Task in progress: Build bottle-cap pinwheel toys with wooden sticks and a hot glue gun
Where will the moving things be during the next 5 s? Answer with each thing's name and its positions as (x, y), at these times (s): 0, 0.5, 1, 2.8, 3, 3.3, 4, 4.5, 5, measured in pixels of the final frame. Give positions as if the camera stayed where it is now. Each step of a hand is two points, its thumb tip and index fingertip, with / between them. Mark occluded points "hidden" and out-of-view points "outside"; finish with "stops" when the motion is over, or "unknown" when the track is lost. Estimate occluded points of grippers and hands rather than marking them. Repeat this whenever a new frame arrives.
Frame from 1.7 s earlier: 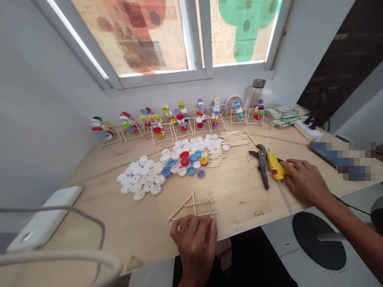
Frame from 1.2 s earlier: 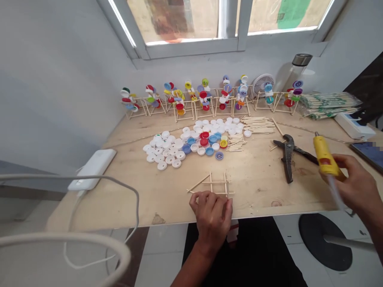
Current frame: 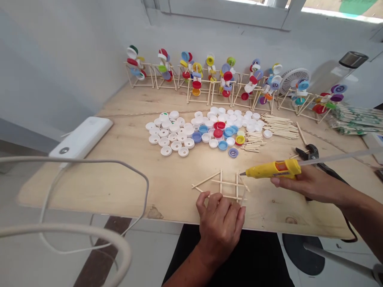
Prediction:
yellow hot glue gun: (275, 170) (266, 164) (260, 160) (277, 152) (325, 167) (309, 206) (261, 213) (260, 211) (259, 210)
right hand: (272, 183)/(272, 182) (262, 175)/(270, 178) (261, 170)/(259, 170) (270, 164)/(277, 166) (302, 177)/(303, 180) (296, 213)/(293, 212) (264, 210)/(259, 210) (261, 207)/(257, 208) (262, 207)/(257, 206)

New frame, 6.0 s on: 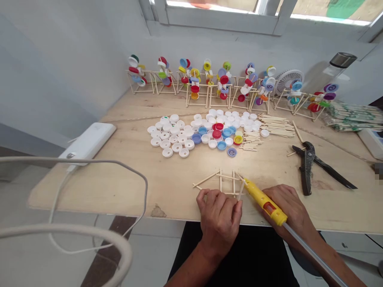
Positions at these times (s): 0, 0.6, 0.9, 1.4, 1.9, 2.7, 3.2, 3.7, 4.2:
yellow hot glue gun: (266, 203) (270, 190) (310, 191) (301, 224) (282, 215) (272, 205) (270, 203) stops
left hand: (237, 202)/(237, 208) (238, 202)/(238, 207) (238, 202)/(238, 208) (239, 202)/(239, 202) (238, 194)/(237, 198) (236, 194)/(236, 201) stops
right hand: (262, 205)/(259, 200) (262, 196)/(262, 197) (287, 194)/(280, 187) (287, 225)/(278, 217) (277, 223)/(280, 231) (270, 213)/(269, 216) (269, 212)/(272, 217) (269, 211)/(276, 218) (269, 211)/(276, 216)

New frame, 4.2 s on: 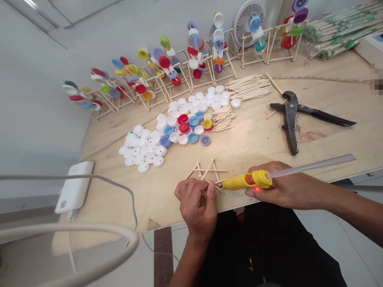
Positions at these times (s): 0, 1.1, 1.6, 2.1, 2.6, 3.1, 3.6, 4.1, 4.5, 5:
yellow hot glue gun: (249, 181) (254, 183) (255, 185) (251, 185) (252, 185) (263, 180) (349, 165) (326, 119) (318, 120) (320, 126)
right hand: (247, 193)/(258, 195) (250, 194)/(253, 193) (252, 198)/(253, 193) (248, 198)/(250, 196) (250, 199)/(253, 197) (255, 198)/(254, 193) (317, 171)/(305, 166) (335, 124)/(334, 119) (321, 126)/(324, 113) (250, 188)/(242, 184)

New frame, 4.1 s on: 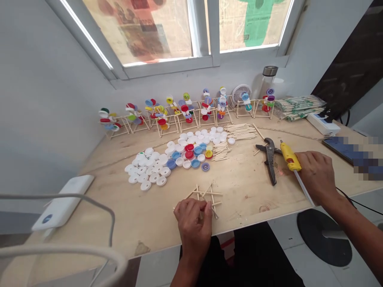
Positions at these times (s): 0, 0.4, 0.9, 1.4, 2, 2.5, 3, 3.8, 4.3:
left hand: (208, 205)/(208, 212) (208, 205)/(209, 214) (211, 207)/(211, 212) (210, 208)/(214, 210) (202, 193)/(204, 198) (194, 192)/(197, 195) (195, 191)/(198, 195) (204, 203)/(206, 205) (204, 211)/(205, 215)
right hand: (296, 163)/(295, 159) (289, 163)/(289, 155) (239, 205)/(233, 202) (216, 203)/(216, 207) stops

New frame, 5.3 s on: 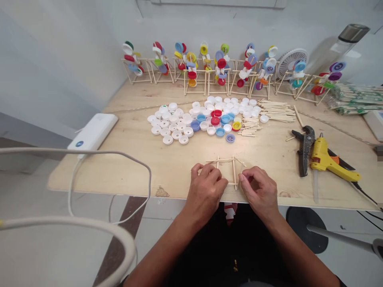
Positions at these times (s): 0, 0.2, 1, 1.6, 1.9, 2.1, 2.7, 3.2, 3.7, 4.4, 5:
wooden stick triangle: (203, 169) (203, 169) (203, 169) (203, 169) (203, 169) (203, 169) (212, 173) (209, 174) (210, 173) (208, 172) (205, 173)
left hand: (223, 183)/(225, 187) (226, 182)/(228, 173) (232, 180)/(230, 162) (229, 180)/(229, 162) (230, 180)/(229, 162) (230, 180)/(228, 162) (203, 173)/(203, 160) (191, 174)/(192, 173) (190, 172)/(192, 175) (189, 171)/(190, 174) (186, 170)/(188, 174)

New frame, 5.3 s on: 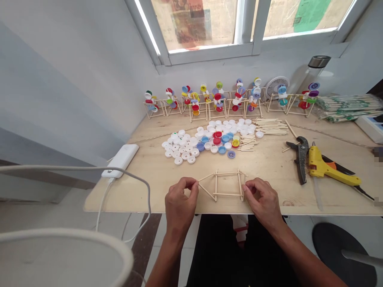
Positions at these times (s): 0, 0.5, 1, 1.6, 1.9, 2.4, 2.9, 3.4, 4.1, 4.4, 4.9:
yellow hot glue gun: (323, 167) (323, 167) (323, 167) (317, 164) (368, 162) (260, 206) (249, 214) stops
wooden stick triangle: (210, 186) (208, 182) (208, 182) (211, 183) (213, 182) (215, 185) (216, 187) stops
wooden stick frame with two crossbars: (238, 184) (246, 183) (249, 179) stops
left hand: (195, 184)/(196, 186) (196, 181)/(194, 182) (197, 179)/(191, 173) (201, 178)/(194, 174) (202, 178)/(196, 174) (209, 182)/(201, 176) (211, 184)/(207, 179) (213, 184)/(209, 179) (214, 185)/(212, 179) stops
right hand: (245, 186)/(246, 192) (254, 182)/(255, 187) (297, 175)/(294, 175) (331, 172)/(325, 164) (337, 169)/(332, 165) (252, 213)/(248, 210) (244, 219)/(252, 228) stops

